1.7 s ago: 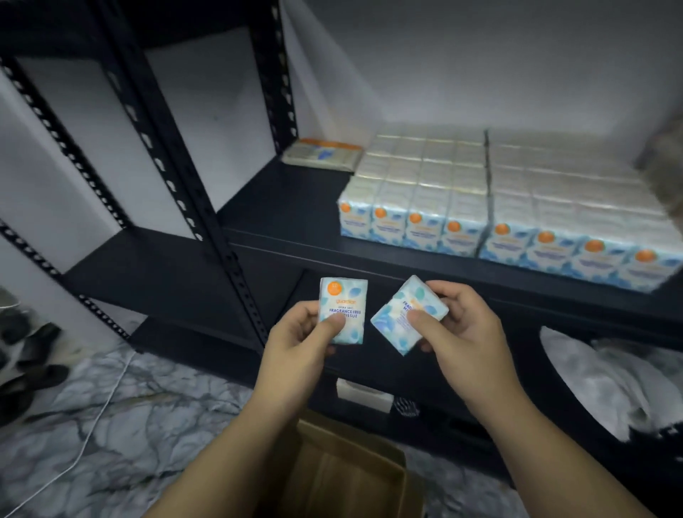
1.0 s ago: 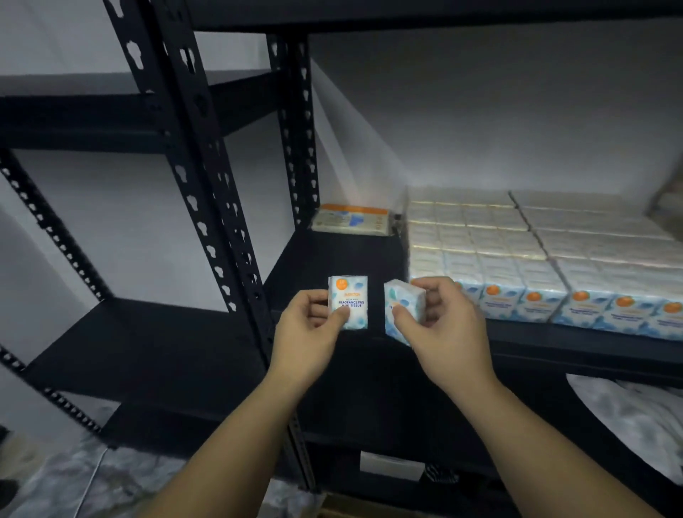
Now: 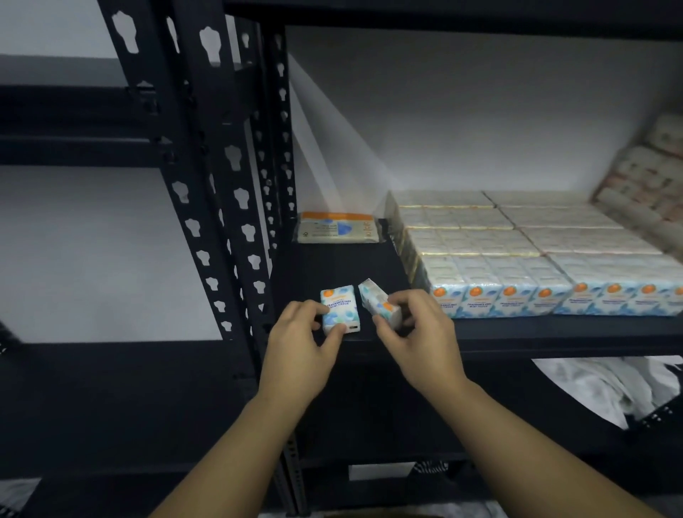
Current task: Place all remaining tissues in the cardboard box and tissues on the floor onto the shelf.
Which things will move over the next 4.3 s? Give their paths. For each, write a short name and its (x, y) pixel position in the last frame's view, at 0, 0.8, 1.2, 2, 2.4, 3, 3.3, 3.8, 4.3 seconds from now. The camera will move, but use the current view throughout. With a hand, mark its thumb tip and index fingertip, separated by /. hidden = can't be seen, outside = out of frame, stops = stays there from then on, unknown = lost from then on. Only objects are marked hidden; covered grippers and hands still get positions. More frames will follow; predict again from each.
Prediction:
blue and white pocket tissue pack: (339, 309) (335, 306) (335, 303) (333, 271) (336, 248) (330, 247) (331, 246) (330, 257) (330, 257)
blue and white pocket tissue pack: (380, 303) (371, 304) (369, 303) (362, 279) (358, 255) stops
left hand: (343, 325)/(331, 310) (334, 324)/(329, 308) (338, 319)/(327, 296) (364, 288)/(361, 277) (360, 263)/(354, 251) (356, 265)/(350, 250) (357, 263)/(352, 252) (424, 315)/(415, 300) (572, 420)/(558, 399)
right hand: (378, 319)/(388, 305) (371, 324)/(375, 308) (373, 316)/(372, 301) (433, 247)/(436, 235) (434, 245)/(436, 235) (434, 245)/(436, 236) (434, 245)/(436, 236) (456, 217)/(456, 221) (612, 379)/(616, 382)

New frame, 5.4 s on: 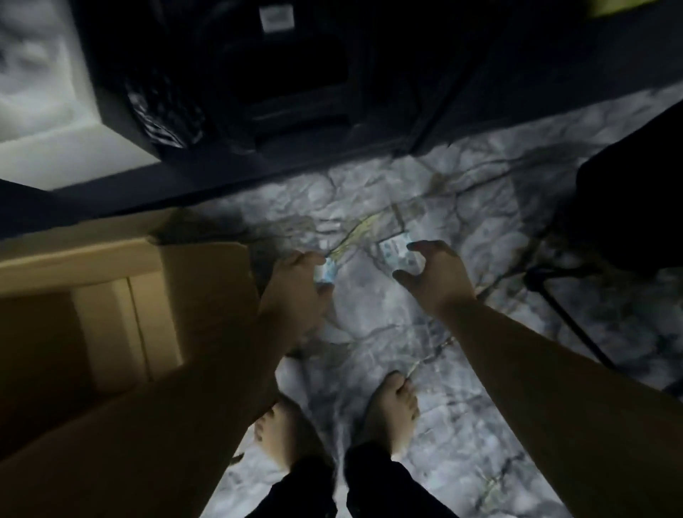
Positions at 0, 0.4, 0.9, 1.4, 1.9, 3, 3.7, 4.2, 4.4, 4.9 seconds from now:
blue and white pocket tissue pack: (324, 271) (327, 270) (343, 260) hidden hidden hidden hidden hidden hidden hidden
left hand: (332, 286)/(323, 266) (327, 292)/(323, 259) (348, 286)/(337, 251) unknown
right hand: (396, 276)/(408, 251) (387, 264)/(386, 236) (389, 269)/(410, 235) unknown

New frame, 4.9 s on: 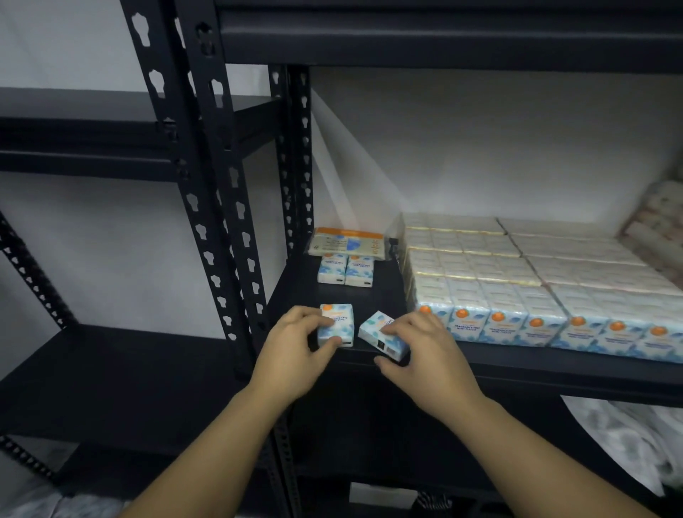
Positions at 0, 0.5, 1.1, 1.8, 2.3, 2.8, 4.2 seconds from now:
blue and white pocket tissue pack: (336, 324) (329, 317) (321, 314) (317, 308) (328, 295) (328, 292) (339, 304)
blue and white pocket tissue pack: (383, 334) (389, 321) (381, 330) (359, 310) (359, 296) (358, 295) (371, 307)
left hand: (337, 336)/(331, 320) (355, 349)/(349, 318) (340, 341)/(338, 318) (323, 321)/(318, 301) (330, 306)/(324, 288) (330, 306)/(323, 285) (381, 344)/(359, 301)
right hand: (377, 357)/(381, 327) (393, 326)/(397, 313) (381, 335)/(394, 327) (354, 321)/(366, 300) (355, 307)/(367, 292) (356, 304)/(367, 288) (430, 358)/(438, 314)

